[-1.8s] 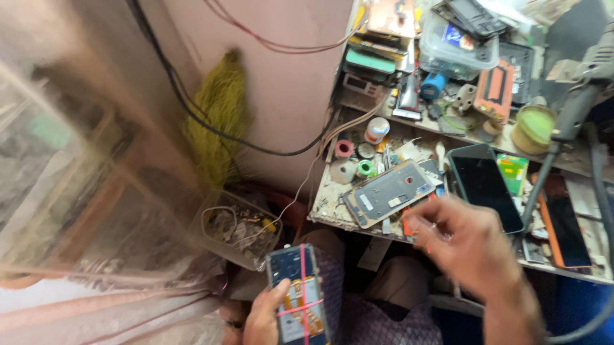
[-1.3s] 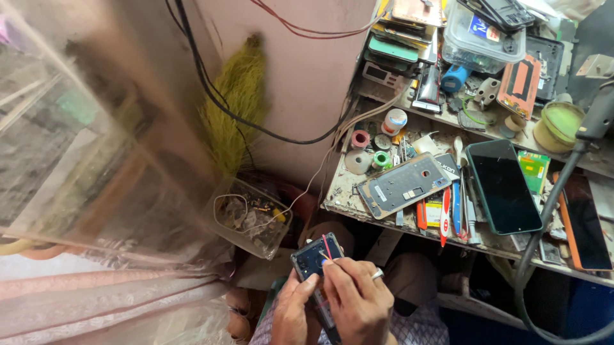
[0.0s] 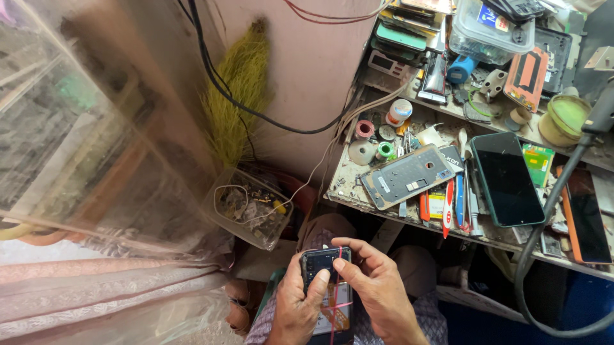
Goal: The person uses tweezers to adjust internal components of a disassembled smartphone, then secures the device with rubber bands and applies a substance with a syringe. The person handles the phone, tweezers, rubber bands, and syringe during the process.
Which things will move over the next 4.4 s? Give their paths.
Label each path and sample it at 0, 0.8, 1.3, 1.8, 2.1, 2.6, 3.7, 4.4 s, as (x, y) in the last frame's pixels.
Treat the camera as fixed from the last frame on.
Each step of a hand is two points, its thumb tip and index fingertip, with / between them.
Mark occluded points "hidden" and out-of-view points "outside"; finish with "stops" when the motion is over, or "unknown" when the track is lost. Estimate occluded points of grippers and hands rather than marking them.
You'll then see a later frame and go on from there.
opened smartphone with pink rubber bands: (328, 292) (327, 295) (325, 296) (325, 297) (327, 299) (315, 283) (295, 289) (294, 290)
left hand: (325, 273)/(321, 256) (324, 275)/(319, 253) (323, 275)/(318, 253) (323, 276)/(318, 253) (326, 278)/(319, 255) (303, 259)/(306, 239) (281, 271)/(288, 254) (279, 273)/(284, 254)
right hand: (337, 263)/(332, 243) (337, 265)/(332, 247) (337, 268)/(331, 246) (337, 266)/(332, 248) (335, 266)/(331, 253) (342, 294)/(333, 287) (418, 192)/(413, 183) (419, 195)/(416, 182)

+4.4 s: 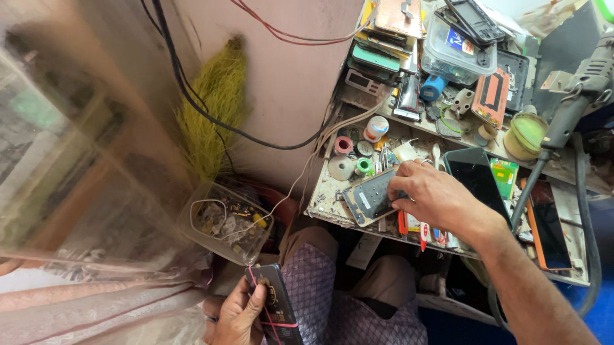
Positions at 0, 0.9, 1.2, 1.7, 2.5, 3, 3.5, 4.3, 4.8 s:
opened smartphone with pink rubber bands: (275, 307) (313, 306) (315, 309) (310, 312) (314, 318) outside stops
SIM tray with red and white card: hidden (335, 279) (328, 281) (323, 285) (343, 292) (355, 316) (351, 331) stops
left hand: (260, 289)/(265, 270) (310, 282)/(304, 254) (320, 284)/(324, 286) (317, 287)/(319, 292) (320, 314)/(323, 306) outside outside outside outside
right hand: (396, 205)/(392, 193) (340, 279)/(341, 277) (333, 292)/(329, 285) (335, 289)/(329, 285) (358, 292)/(352, 278) (363, 307)/(353, 296) (358, 322)/(348, 313) (355, 325)/(345, 313) (353, 326)/(342, 315)

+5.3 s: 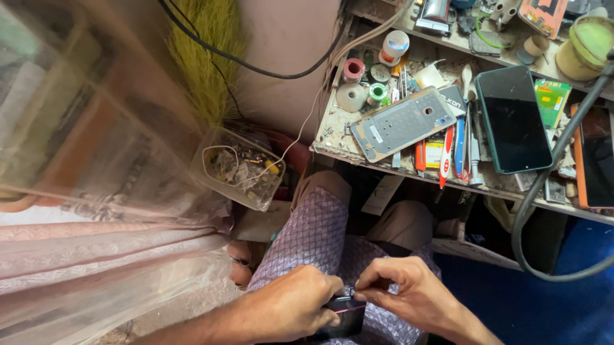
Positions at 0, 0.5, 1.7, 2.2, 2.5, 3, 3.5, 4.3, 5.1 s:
opened smartphone with pink rubber bands: (341, 316) (338, 318) (285, 225) (305, 238) (309, 235) (312, 232) (310, 227) (325, 231) (332, 253)
grey glue tube with needle nozzle: (475, 155) (475, 155) (475, 155) (481, 160) (537, 161) (485, 172) (430, 158) (377, 208) (385, 243)
left hand: (338, 320)/(331, 308) (330, 321)/(345, 293) (272, 210)/(307, 194) (290, 223)/(326, 195) (295, 219)/(330, 193) (308, 212)/(331, 192) (306, 207)/(322, 187) (328, 214)/(334, 196) (337, 232)/(345, 227)
right hand: (358, 298)/(359, 286) (357, 309)/(356, 295) (472, 162)/(481, 156) (487, 174)/(496, 175) (548, 178)/(561, 166) (506, 185)/(508, 181) (441, 165)/(443, 152) (397, 214)/(391, 202) (404, 253)/(399, 239)

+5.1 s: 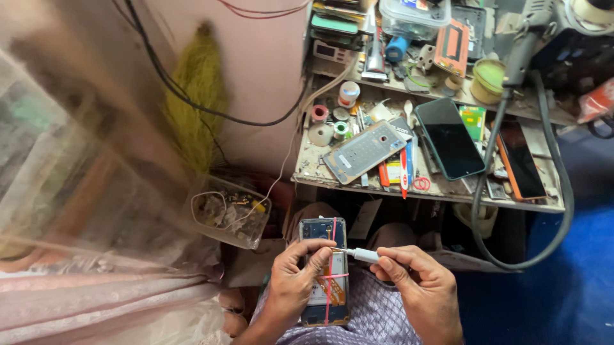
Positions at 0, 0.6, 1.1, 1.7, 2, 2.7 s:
grey glue tube with needle nozzle: (368, 256) (368, 266) (365, 264) (386, 260) (378, 266) (380, 265)
right hand: (385, 261)/(379, 251) (384, 273)/(381, 261) (381, 273)/(378, 260) (376, 269)/(378, 254) (368, 270)/(368, 259) (367, 269)/(367, 258)

